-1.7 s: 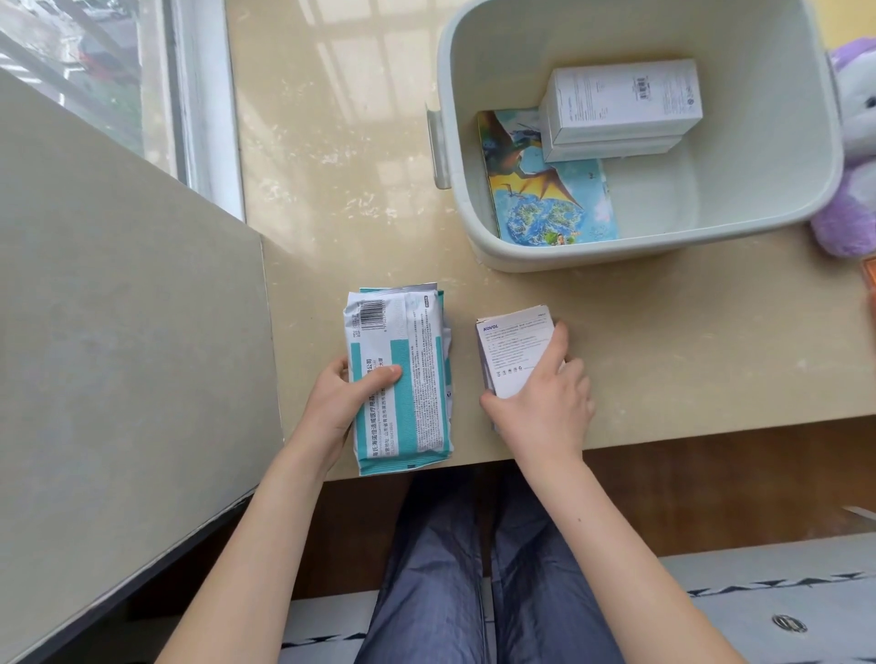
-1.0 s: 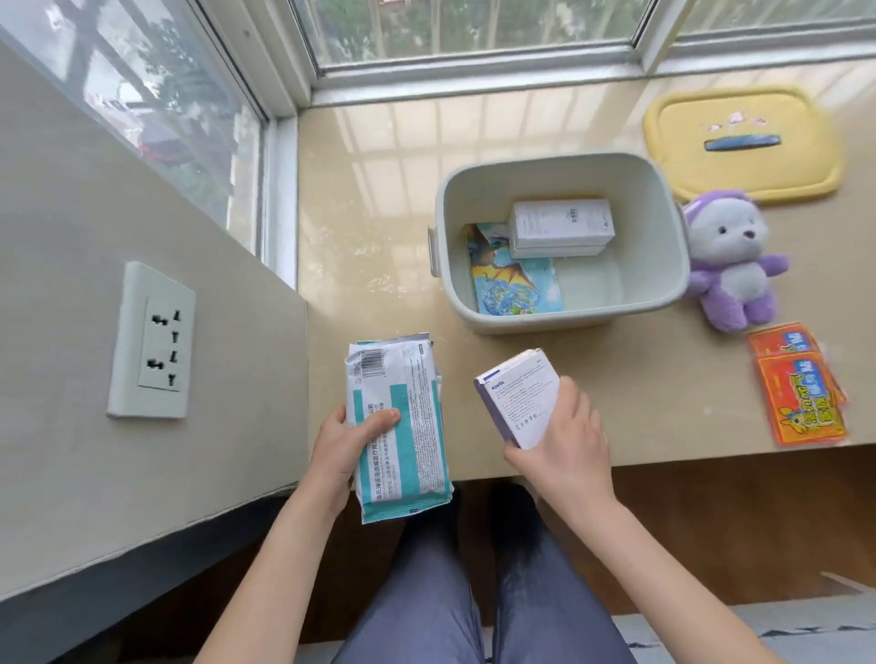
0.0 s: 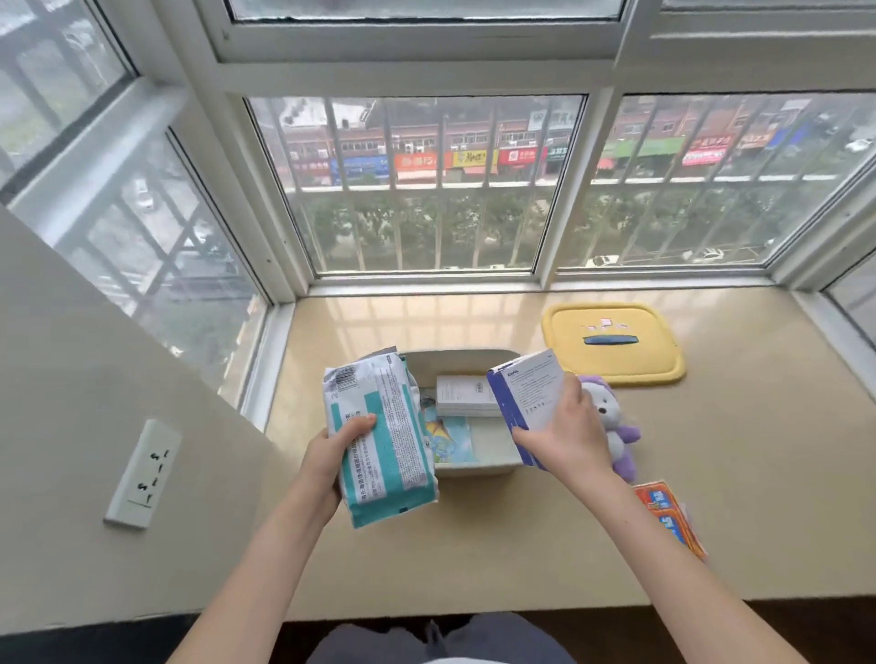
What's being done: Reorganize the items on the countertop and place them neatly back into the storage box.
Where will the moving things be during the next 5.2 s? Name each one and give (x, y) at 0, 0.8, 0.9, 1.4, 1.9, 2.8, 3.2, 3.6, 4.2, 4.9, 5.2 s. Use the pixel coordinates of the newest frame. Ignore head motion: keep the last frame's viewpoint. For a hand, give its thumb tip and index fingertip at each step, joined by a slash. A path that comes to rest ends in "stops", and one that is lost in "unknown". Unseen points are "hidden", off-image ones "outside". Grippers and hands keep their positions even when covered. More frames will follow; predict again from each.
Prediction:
teal and white wet wipe packs: (381, 437) (385, 422) (380, 427) (381, 440) (381, 438) (382, 437) (382, 436) (381, 438) (386, 435) (467, 403) (487, 401)
stack of small white and blue boxes: (530, 400) (470, 416) (466, 422) (468, 437) (468, 441) (473, 439) (471, 433) (472, 431) (472, 425) (449, 421) (449, 421)
left hand: (377, 423)/(377, 423) (385, 417)/(379, 420) (384, 417)/(373, 425) (383, 432)/(375, 435) (382, 430)/(374, 435) (384, 429)/(375, 433) (385, 427)/(376, 431) (381, 433)/(377, 431) (387, 423)/(377, 430) (471, 395)/(458, 398) (488, 393)/(473, 395)
right hand: (516, 432)/(557, 389) (484, 431)/(473, 383) (480, 435)/(467, 392) (479, 449)/(465, 407) (474, 458)/(462, 406) (487, 450)/(476, 433) (485, 444)/(477, 427) (481, 443)/(465, 408) (479, 415)/(480, 393) (526, 392)/(533, 371) (526, 391)/(533, 370)

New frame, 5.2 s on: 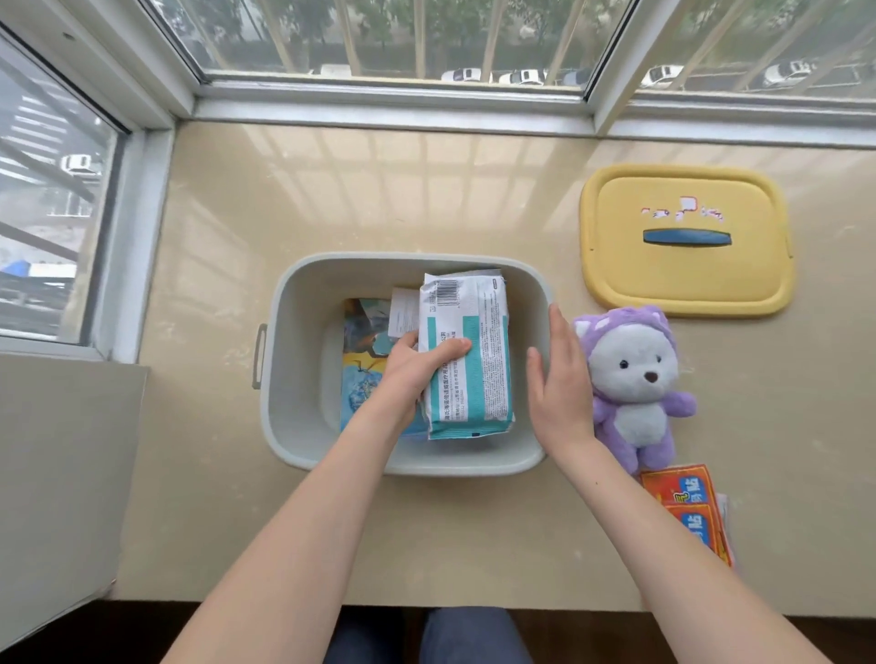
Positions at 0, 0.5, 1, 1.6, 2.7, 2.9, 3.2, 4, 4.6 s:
teal and white wet wipe packs: (467, 355) (480, 355) (475, 353) (483, 355) (485, 362) stops
left hand: (469, 347)/(447, 338) (482, 348)/(458, 338) (464, 354)/(440, 308) (473, 353)/(450, 309) outside/(299, 617) outside outside outside (708, 608)/(678, 548)
right hand: (535, 346)/(555, 308) (531, 345)/(552, 306) (538, 344)/(555, 309) (535, 345)/(555, 307) outside/(630, 633) outside outside outside (799, 594)/(794, 543)

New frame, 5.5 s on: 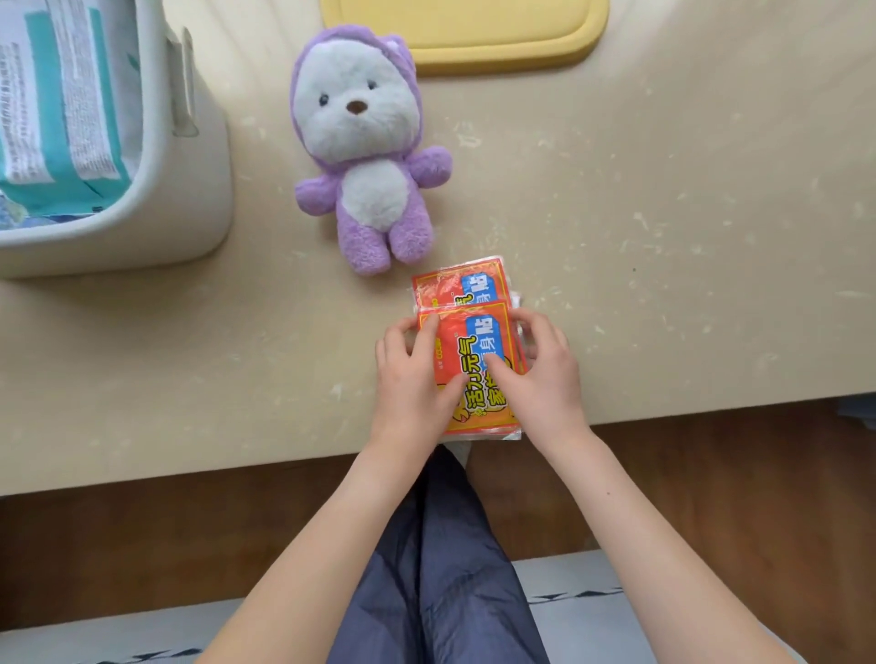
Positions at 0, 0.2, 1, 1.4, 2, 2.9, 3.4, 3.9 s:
orange heat patch packets: (469, 349) (470, 349) (532, 381) hidden outside outside outside outside
left hand: (460, 378)/(429, 319) (460, 379)/(429, 318) (358, 435)/(345, 363) unknown
right hand: (488, 355)/(508, 313) (487, 363)/(514, 300) (544, 404)/(556, 345) unknown

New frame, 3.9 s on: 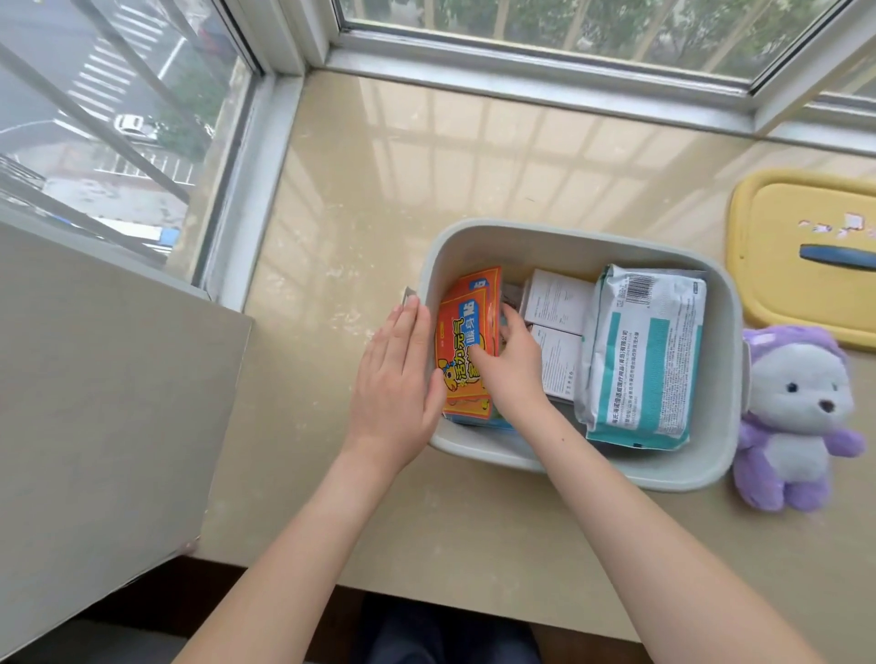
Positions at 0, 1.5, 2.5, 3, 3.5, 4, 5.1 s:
purple and white plush bear: (794, 416) (794, 416) (794, 416) (794, 416) (796, 413) (793, 413) (781, 396)
left hand: (432, 367)/(419, 308) (430, 367)/(419, 308) (569, 490)/(562, 412) (815, 456)/(782, 394) (740, 427)/(740, 376) (736, 427)/(739, 377) (493, 368)/(489, 310)
right hand: (474, 346)/(490, 305) (454, 377)/(480, 311) (844, 589)/(869, 533) outside (746, 437)/(838, 379) (767, 405)/(850, 380) (747, 401)/(872, 329)

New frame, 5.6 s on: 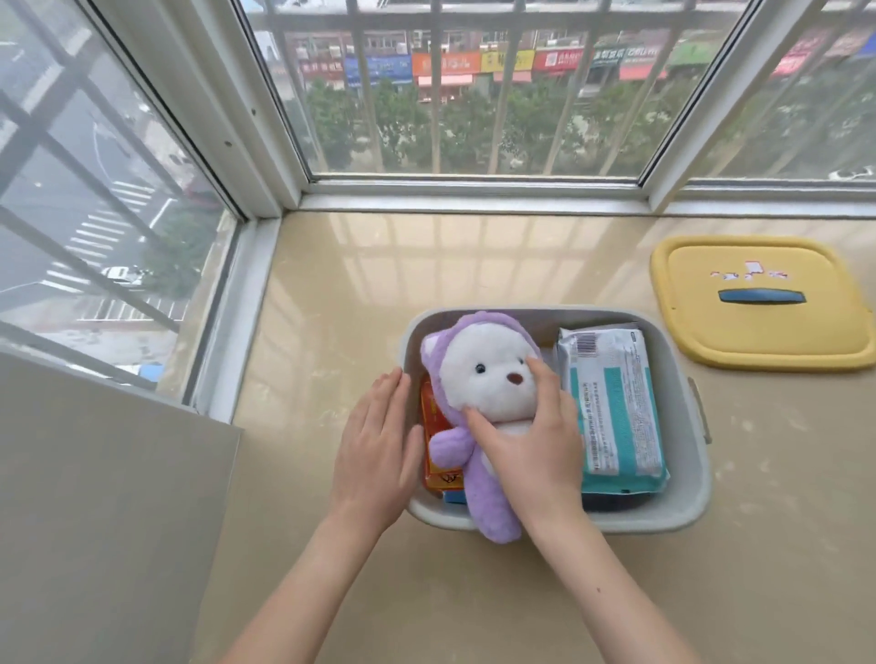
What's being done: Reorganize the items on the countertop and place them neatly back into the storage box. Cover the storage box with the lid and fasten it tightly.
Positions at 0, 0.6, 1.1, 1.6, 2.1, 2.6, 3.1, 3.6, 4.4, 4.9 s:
purple and white plush bear: (489, 418) (465, 416) stops
left hand: (411, 422)/(403, 380) (407, 433)/(396, 383) (405, 432)/(398, 381) (404, 432)/(397, 381) (398, 435)/(387, 390) outside/(543, 519) outside/(817, 644) outside outside (744, 318)/(689, 285)
right hand: (464, 411)/(527, 354) (439, 408)/(490, 367) (432, 420)/(474, 356) (444, 419)/(472, 357) (491, 412)/(508, 369) outside outside outside outside (858, 323)/(864, 292)

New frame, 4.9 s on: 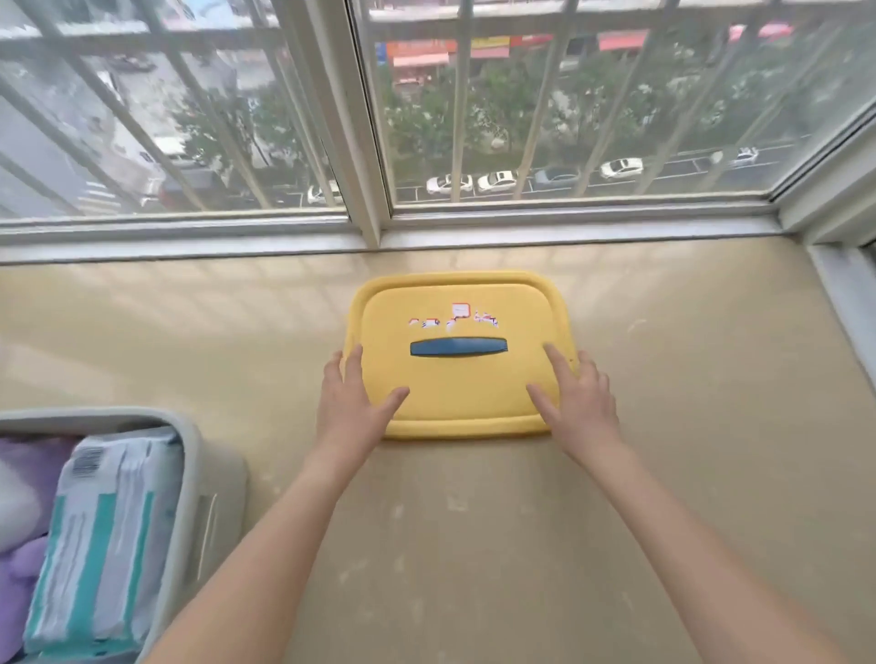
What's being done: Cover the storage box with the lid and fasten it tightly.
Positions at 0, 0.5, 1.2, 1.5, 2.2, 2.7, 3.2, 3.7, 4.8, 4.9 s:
yellow lid with blue handle: (460, 352) (459, 375) (532, 631) hidden hidden outside outside outside outside outside
left hand: (402, 385)/(353, 346) (388, 411)/(357, 373) outside unknown
right hand: (534, 384)/(552, 344) (530, 401)/(558, 365) unknown

